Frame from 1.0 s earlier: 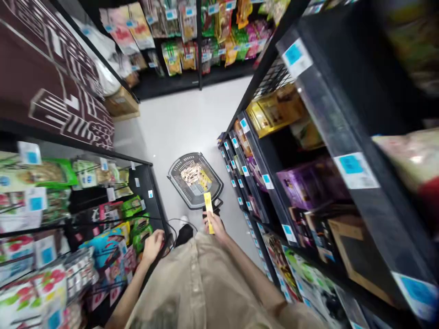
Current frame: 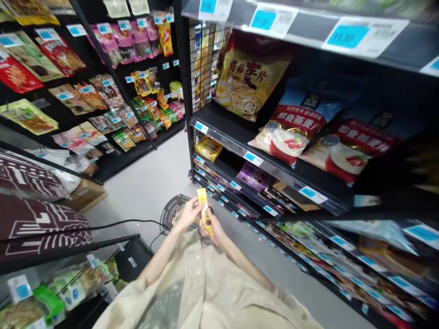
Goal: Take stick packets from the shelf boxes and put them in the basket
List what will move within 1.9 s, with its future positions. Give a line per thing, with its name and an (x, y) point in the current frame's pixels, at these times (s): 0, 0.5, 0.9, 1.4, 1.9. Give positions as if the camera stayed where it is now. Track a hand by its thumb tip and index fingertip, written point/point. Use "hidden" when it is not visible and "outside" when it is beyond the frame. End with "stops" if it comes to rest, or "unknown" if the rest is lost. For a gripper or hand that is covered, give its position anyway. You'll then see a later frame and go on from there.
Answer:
yellow stick packet: (204, 209) (204, 201) (202, 206) (192, 208) (194, 208)
left hand: (207, 203)/(207, 199) (202, 193)/(201, 188) (206, 198)/(204, 198) (184, 194)/(189, 199) (187, 205)/(195, 204)
right hand: (207, 207)/(202, 221) (207, 207)/(204, 212) (206, 218)/(210, 217) (205, 221)/(207, 215) (210, 215)/(210, 209)

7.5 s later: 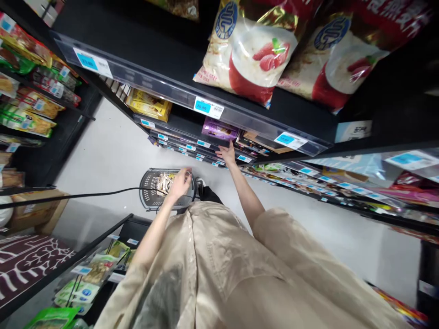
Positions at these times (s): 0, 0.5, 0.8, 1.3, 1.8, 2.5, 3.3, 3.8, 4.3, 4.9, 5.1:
purple box of stick packets: (220, 130) (217, 134) (218, 134) (210, 137) (208, 141) (212, 185) (216, 233) (232, 226) (238, 220) (233, 197) (229, 191)
left hand: (191, 175)/(192, 171) (209, 135)/(204, 127) (207, 135)/(204, 130) (195, 145)/(194, 140) (195, 154)/(192, 145) (201, 203)/(197, 197) (207, 242)/(201, 225) (225, 238)/(215, 221) (232, 237)/(218, 211) (198, 208)/(189, 206) (197, 206)/(189, 204)
right hand: (219, 147)/(227, 140) (220, 195)/(220, 193) (226, 179)/(227, 177) (224, 149)/(225, 149) (220, 146)/(218, 143) (221, 191)/(220, 183) (241, 245)/(235, 229) (238, 234)/(234, 225) (242, 226)/(238, 217) (239, 201)/(234, 197) (232, 196)/(227, 194)

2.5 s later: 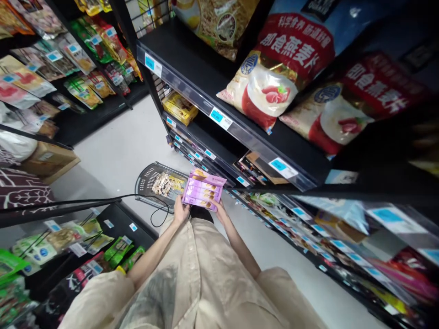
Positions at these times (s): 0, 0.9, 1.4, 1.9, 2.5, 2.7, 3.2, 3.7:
purple box of stick packets: (204, 190) (189, 236) (208, 236) (216, 234) (220, 213) (218, 208) (212, 196) (213, 185)
left hand: (188, 204)/(186, 196) (177, 242)/(178, 224) (196, 245)/(193, 225) (203, 248)/(200, 218) (183, 211)/(176, 207) (184, 210)/(176, 206) (185, 210)/(181, 203) (183, 210)/(180, 204)
right hand: (210, 199)/(212, 193) (209, 259)/(209, 241) (210, 248)/(210, 238) (218, 242)/(217, 233) (224, 219)/(221, 214) (220, 213)/(216, 210) (213, 199)/(211, 198) (215, 190)/(213, 188)

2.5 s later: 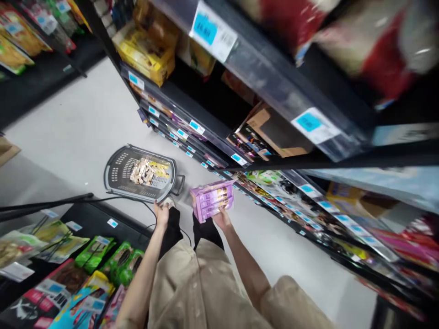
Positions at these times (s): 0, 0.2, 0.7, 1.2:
purple box of stick packets: (213, 199) (210, 193) (202, 180) (201, 168)
left hand: (167, 202)/(158, 198) (169, 200)/(160, 196) (171, 199)/(166, 192) (169, 199)/(166, 193)
right hand: (218, 206)/(213, 201) (212, 199)/(207, 196) (203, 184)/(201, 183) (204, 174)/(202, 172)

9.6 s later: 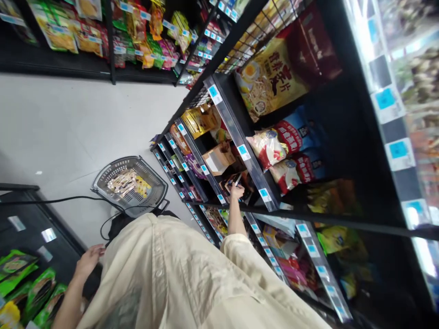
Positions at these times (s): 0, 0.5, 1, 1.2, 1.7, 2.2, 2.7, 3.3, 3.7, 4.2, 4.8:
black box of coffee stick packets: (237, 182) (238, 187) (237, 187) (238, 188) (233, 189) (190, 204) (163, 219) (167, 215) (173, 217) (176, 212) (176, 195)
right hand: (233, 183)/(235, 186) (239, 196)/(235, 195) (239, 194)/(237, 193) (239, 194)/(238, 193) (230, 198)/(229, 195) (190, 214)/(189, 209) (167, 230)/(168, 224) (171, 223)/(172, 217) (178, 224)/(177, 221) (179, 218)/(179, 216) (177, 200)/(177, 197)

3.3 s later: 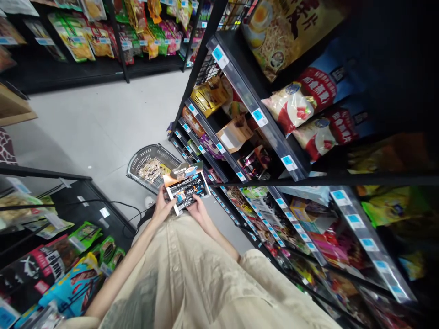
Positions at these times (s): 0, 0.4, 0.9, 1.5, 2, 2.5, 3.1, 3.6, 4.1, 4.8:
gray shopping basket: (152, 170) (152, 170) (152, 170) (152, 170) (151, 172) (143, 163) (141, 152) (138, 151) (142, 161) (124, 176)
black box of coffee stick packets: (187, 188) (194, 191) (197, 190) (195, 176) (203, 179) (202, 179) (199, 175) (198, 174) (194, 177) (184, 166)
left hand: (176, 197)/(166, 183) (188, 201)/(177, 188) (194, 195)/(184, 190) (187, 173)/(182, 171) (179, 196)/(178, 189) (170, 193)/(171, 185) (161, 181)/(160, 178) (161, 183)/(160, 178) (156, 184)/(156, 177) (153, 195)/(148, 190)
right hand: (191, 195)/(192, 190) (199, 198)/(198, 195) (201, 196)/(200, 194) (197, 181)/(197, 179) (203, 182)/(202, 180) (201, 183)/(201, 182) (199, 179)/(199, 178) (198, 178)/(197, 177) (196, 180)/(195, 179) (186, 169)/(185, 168)

